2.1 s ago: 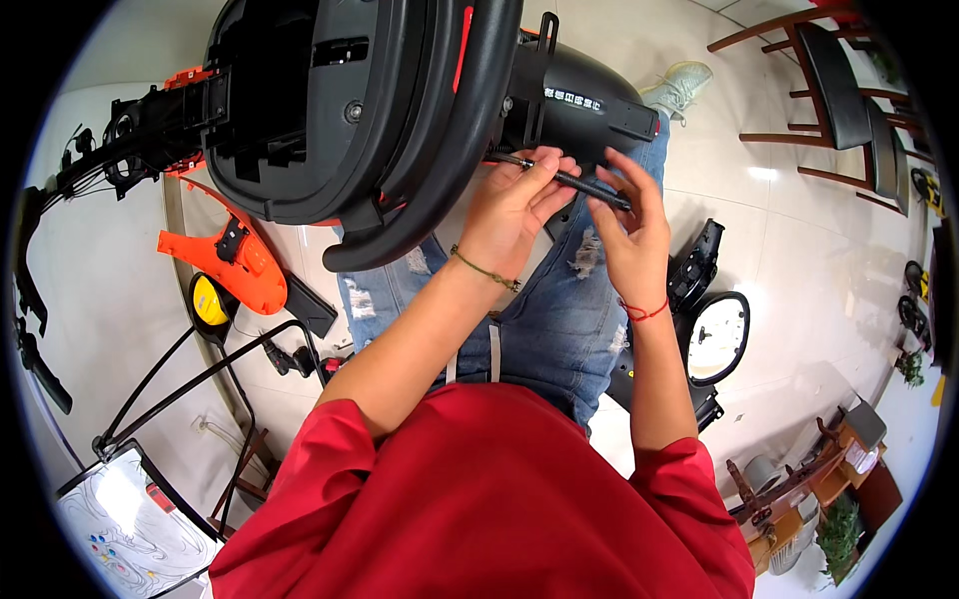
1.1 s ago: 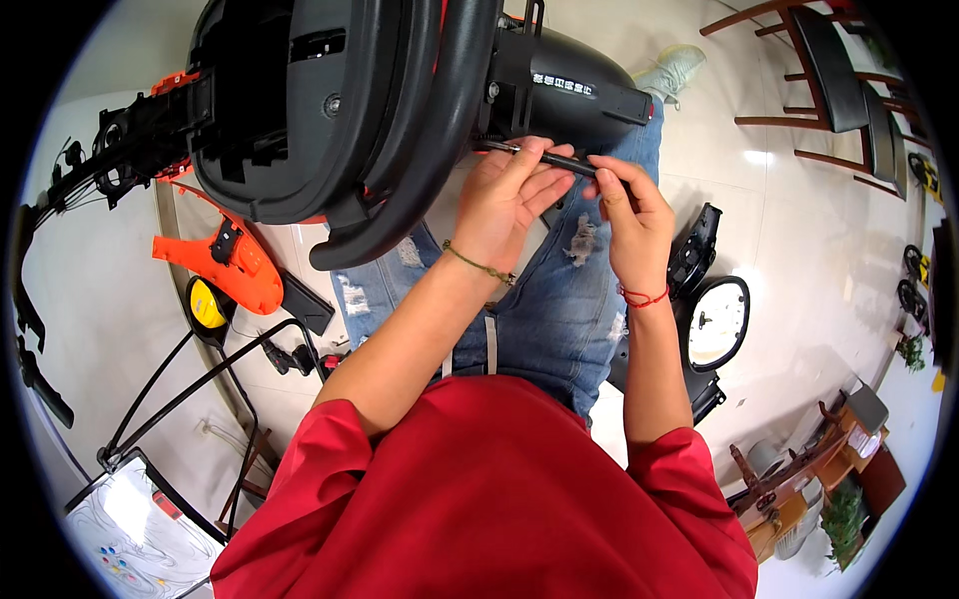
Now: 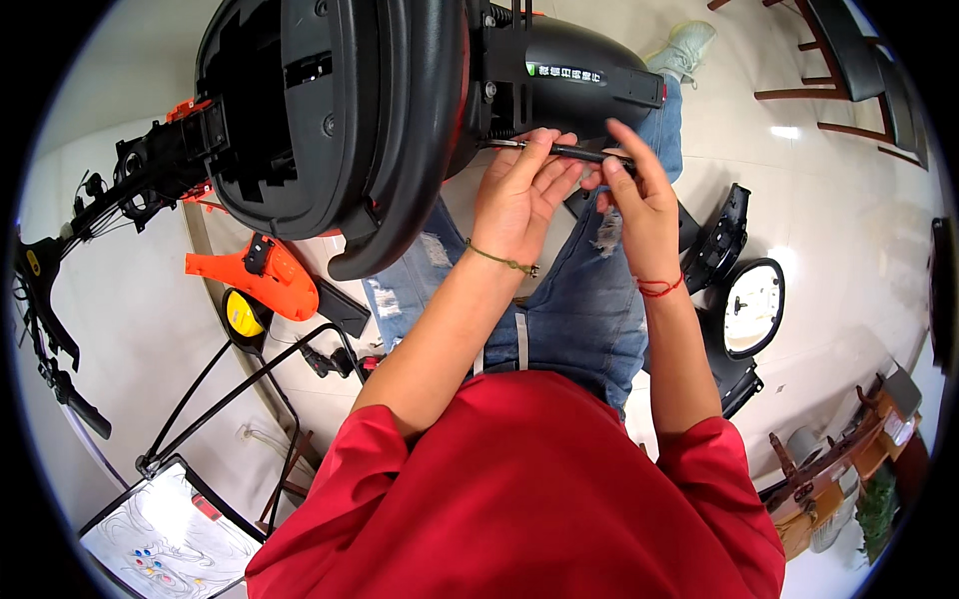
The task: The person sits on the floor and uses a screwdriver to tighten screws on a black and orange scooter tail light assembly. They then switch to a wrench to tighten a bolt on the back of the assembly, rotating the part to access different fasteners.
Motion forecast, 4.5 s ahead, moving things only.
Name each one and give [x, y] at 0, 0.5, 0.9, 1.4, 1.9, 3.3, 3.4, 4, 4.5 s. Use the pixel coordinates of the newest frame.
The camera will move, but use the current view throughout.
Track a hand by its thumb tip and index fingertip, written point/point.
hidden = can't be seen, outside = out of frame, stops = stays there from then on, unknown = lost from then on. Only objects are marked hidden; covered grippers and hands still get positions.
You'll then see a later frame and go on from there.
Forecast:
left hand: [544, 135]/[551, 128] [539, 132]/[549, 127] [535, 129]/[548, 121] [539, 136]/[546, 127] [528, 137]/[544, 138] [528, 132]/[543, 127] [527, 133]/[541, 124] [525, 136]/[540, 134] [509, 161]/[518, 147]
right hand: [617, 152]/[598, 139] [620, 147]/[606, 136] [641, 145]/[615, 148] [623, 141]/[597, 136] [618, 135]/[616, 121] [629, 166]/[616, 136] [630, 168]/[615, 139] [608, 164]/[610, 120] [595, 172]/[585, 143]

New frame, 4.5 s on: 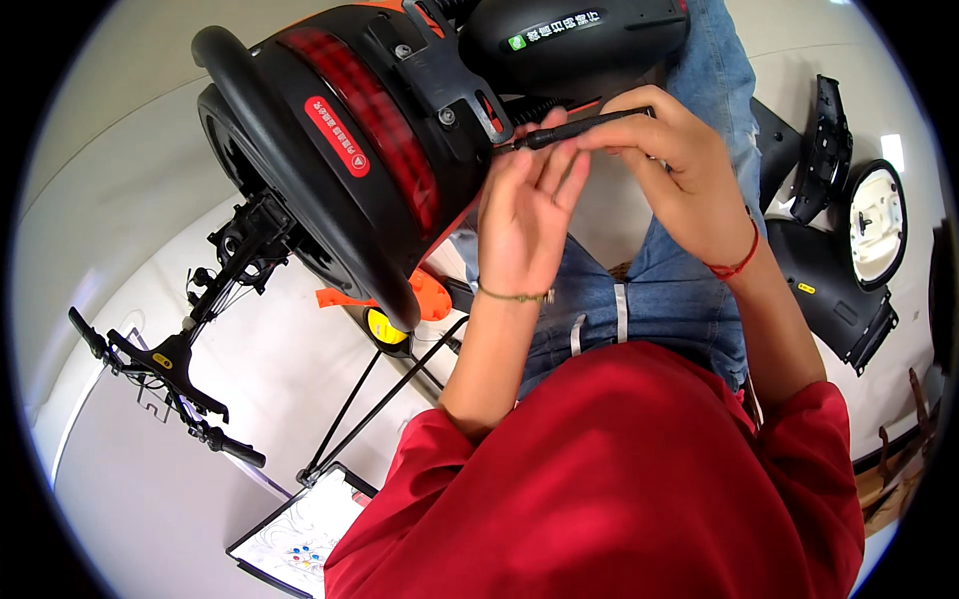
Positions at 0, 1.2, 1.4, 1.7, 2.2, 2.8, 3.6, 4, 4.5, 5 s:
black L-shaped screwdriver wrench: [578, 127] outside outside outside outside outside outside outside outside outside
small silver screw: hidden outside outside outside outside outside outside outside outside [296, 25]
left hand: [522, 159]/[531, 136] [464, 294]/[371, 273] [484, 315]/[388, 290] [497, 326]/[412, 286] [503, 336]/[401, 304] [496, 332]/[464, 314] outside outside outside outside
right hand: [609, 143]/[583, 114] outside outside outside outside outside unknown

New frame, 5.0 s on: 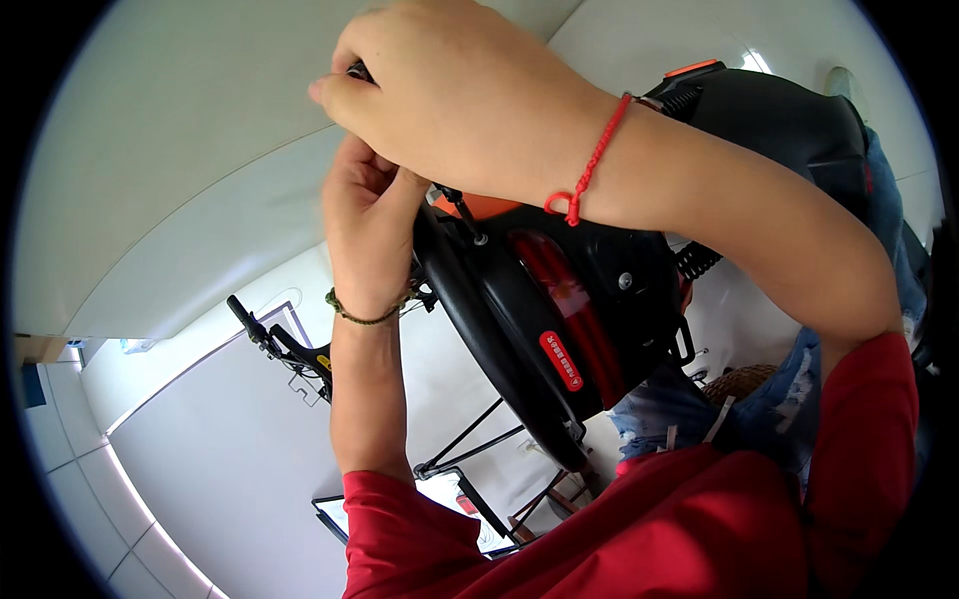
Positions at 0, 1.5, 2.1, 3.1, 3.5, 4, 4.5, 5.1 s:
black L-shaped screwdriver wrench: [405, 142] [416, 158] [421, 146] [399, 150] [410, 157] [406, 162] [435, 145] [426, 159]
left hand: [425, 148]/[424, 130] [425, 174]/[434, 155] [423, 159]/[456, 152] [413, 156]/[427, 146] [413, 170]/[431, 152] [441, 160]/[415, 154] [418, 170]/[452, 149] [434, 169]/[438, 151]
right hand: [356, 101]/[381, 96] [365, 121]/[378, 110] [336, 63]/[368, 104] [287, 78]/[338, 100] [315, 82]/[346, 95] [310, 125]/[354, 104] [346, 91]/[386, 73] [324, 115]/[410, 107]

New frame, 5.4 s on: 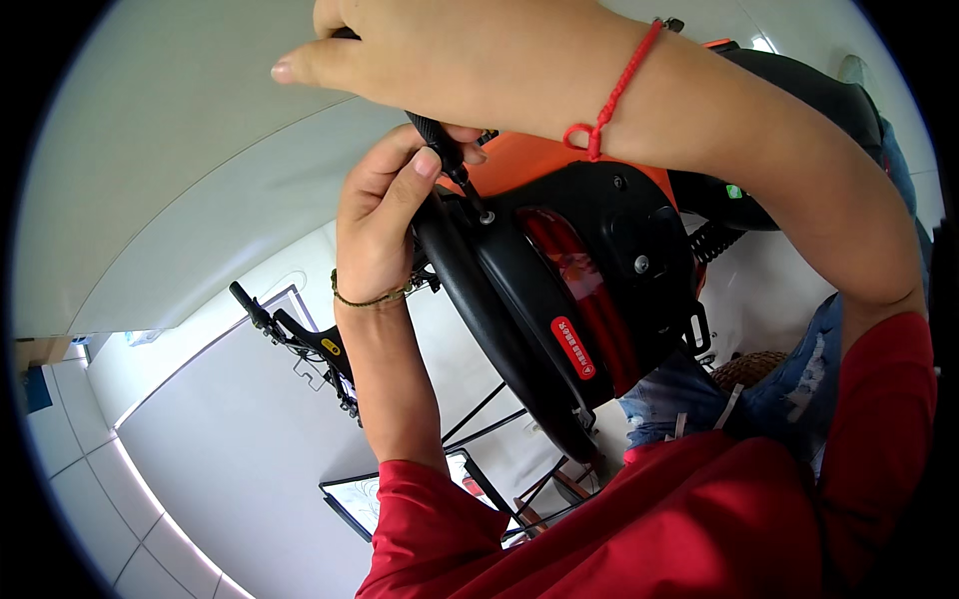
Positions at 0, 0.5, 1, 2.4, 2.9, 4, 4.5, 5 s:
black L-shaped screwdriver wrench: [429, 129] [424, 118] [422, 121] [398, 121] [404, 119] [394, 125] [404, 118] [403, 114]
left hand: [423, 151]/[460, 130] [422, 139]/[473, 119] [425, 144]/[461, 126] [418, 140]/[441, 117] [429, 134]/[441, 103] [434, 137]/[432, 126] [433, 133]/[427, 121] [432, 129]/[432, 116]
right hand: [317, 67]/[402, 60] [325, 73]/[352, 53] [318, 79]/[382, 86] [307, 21]/[371, 106] [313, 34]/[363, 100] [296, 60]/[334, 86] [304, 32]/[352, 94] outside/[361, 71]

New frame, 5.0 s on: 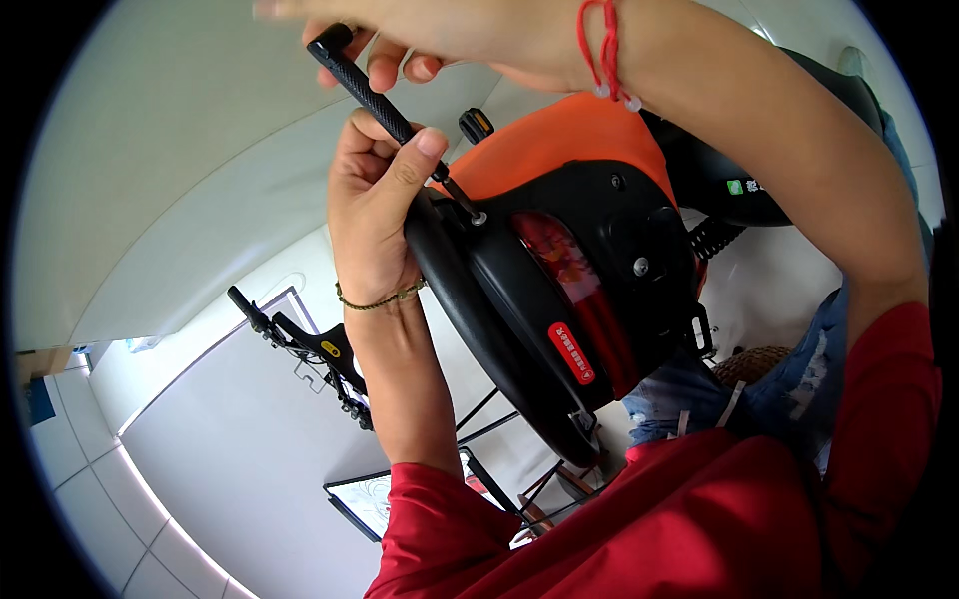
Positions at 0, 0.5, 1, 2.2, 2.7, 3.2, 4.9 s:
black L-shaped screwdriver wrench: [388, 115] [391, 123] [389, 120] [384, 132] [394, 128] [403, 116] [419, 109]
left hand: [419, 130]/[420, 116] [418, 130]/[421, 111] [418, 130]/[421, 118] [420, 141]/[411, 107] [435, 157]/[428, 106] [455, 201]/[463, 188] [481, 216]/[466, 197]
right hand: outside/[343, 73] [294, 48]/[338, 71] [271, 28]/[351, 78] [313, 107]/[371, 112] [352, 95]/[390, 97] [372, 91]/[400, 82] [376, 97]/[384, 82]

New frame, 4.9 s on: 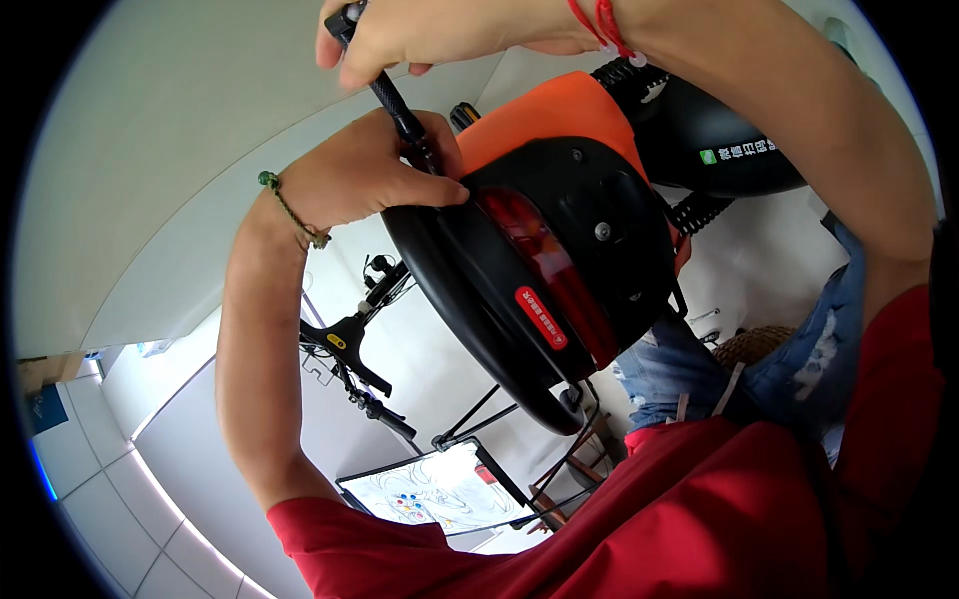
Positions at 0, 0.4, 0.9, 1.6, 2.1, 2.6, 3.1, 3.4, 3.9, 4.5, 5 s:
black L-shaped screwdriver wrench: [393, 102] [402, 91] [412, 93] [407, 97] [428, 94] [422, 97] [431, 101] [444, 68] [488, 74] [710, 95] [676, 123]
small silver screw: hidden hidden hidden hidden hidden hidden hidden hidden [432, 90] [533, 1] [522, 0]
left hand: [458, 197]/[444, 180] [451, 194]/[432, 178] [457, 187]/[438, 172] [460, 190]/[438, 172] [451, 189]/[432, 179] [452, 190]/[437, 172] [452, 195]/[439, 170] [456, 184]/[444, 167] [409, 78]/[425, 71] outside outside
right hand: [351, 94]/[359, 80] [339, 90]/[355, 79] [378, 68]/[397, 81] [355, 69]/[370, 76] [386, 83]/[421, 86] [387, 95]/[407, 87] [385, 84]/[392, 93] [392, 21]/[383, 45] outside/[429, 44] [765, 81]/[748, 23] [700, 102]/[689, 59]

